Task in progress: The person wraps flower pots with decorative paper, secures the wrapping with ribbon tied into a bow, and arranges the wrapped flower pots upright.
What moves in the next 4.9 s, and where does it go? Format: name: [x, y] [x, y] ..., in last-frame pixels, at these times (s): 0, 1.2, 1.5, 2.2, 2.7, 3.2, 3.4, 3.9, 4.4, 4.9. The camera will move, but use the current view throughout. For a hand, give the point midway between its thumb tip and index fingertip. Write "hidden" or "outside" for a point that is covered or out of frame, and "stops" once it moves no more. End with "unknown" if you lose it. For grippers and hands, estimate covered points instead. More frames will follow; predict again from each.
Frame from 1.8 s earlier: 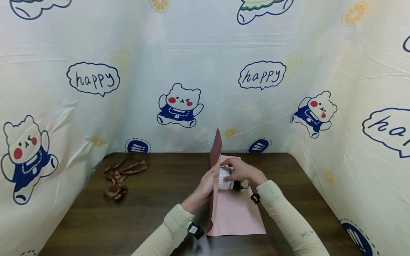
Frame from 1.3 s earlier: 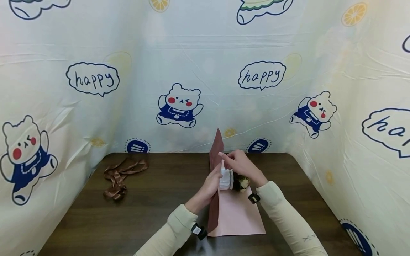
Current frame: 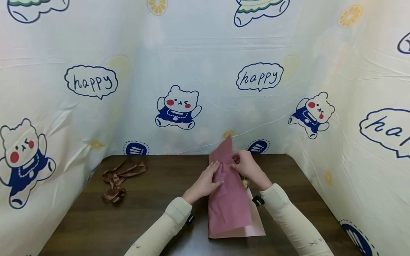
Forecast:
small white flower pot with flowers: [245, 183] [245, 181] [245, 181] [244, 168] [244, 170] [245, 171] [245, 171] [245, 171] [244, 169] [241, 166]
left hand: [215, 172] [217, 176] [218, 177] [218, 177] [217, 179] [216, 181] [216, 180] [215, 180] [218, 177] [211, 174]
right hand: [224, 162] [232, 165] [231, 162] [218, 175] [216, 178] [215, 178] [217, 180] [216, 181] [217, 179] [223, 183]

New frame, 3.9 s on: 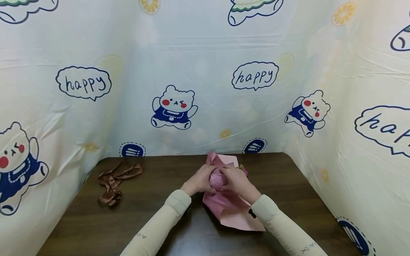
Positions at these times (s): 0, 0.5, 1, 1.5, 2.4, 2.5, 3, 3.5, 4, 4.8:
pink wrapping paper: [227, 198] [228, 197] [225, 194] [224, 186] [222, 180] [221, 180] [217, 180] stops
small white flower pot with flowers: [242, 171] [241, 168] [238, 166] [237, 167] [218, 159] [217, 159] [213, 159] stops
left hand: [212, 181] [215, 177] [208, 174] [210, 174] [208, 177] [207, 178] [203, 179] [204, 179] [205, 180] [201, 181]
right hand: [213, 181] [215, 179] [220, 183] [218, 195] [222, 185] [220, 184] [214, 181] [215, 183] [215, 180] [211, 177]

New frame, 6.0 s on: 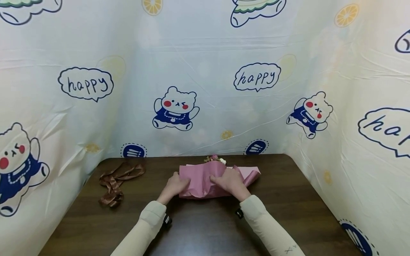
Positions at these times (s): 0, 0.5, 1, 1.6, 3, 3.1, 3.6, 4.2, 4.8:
left hand: [178, 178] [180, 189] [184, 186] [179, 181] [185, 187] [186, 187] [188, 188] [187, 189] [186, 184]

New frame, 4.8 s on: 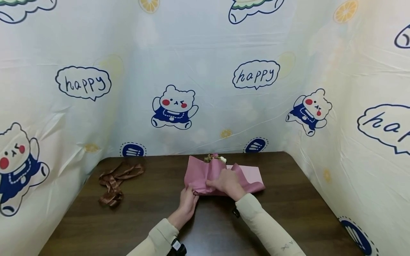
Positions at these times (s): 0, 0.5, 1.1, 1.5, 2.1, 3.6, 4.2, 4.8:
left hand: [186, 183] [193, 179] [188, 184] [187, 184] [194, 183] [193, 177] stops

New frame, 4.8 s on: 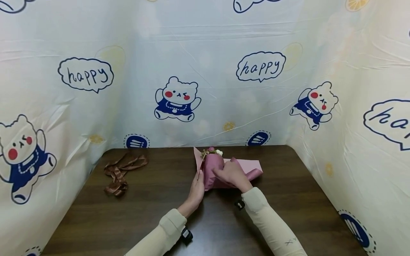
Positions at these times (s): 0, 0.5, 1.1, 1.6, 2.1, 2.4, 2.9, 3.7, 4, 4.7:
left hand: [194, 168] [197, 166] [199, 166] [204, 168] [199, 166] [202, 164] [204, 166] [209, 168] stops

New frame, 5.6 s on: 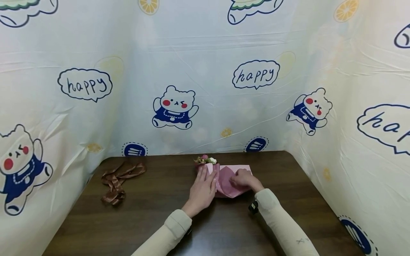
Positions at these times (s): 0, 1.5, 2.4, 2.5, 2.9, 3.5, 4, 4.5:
pink wrapping paper: [225, 180] [230, 180] [232, 180] stops
right hand: [228, 180] [246, 182] [245, 183] [244, 183] [248, 183] [248, 184] [247, 188] [247, 187]

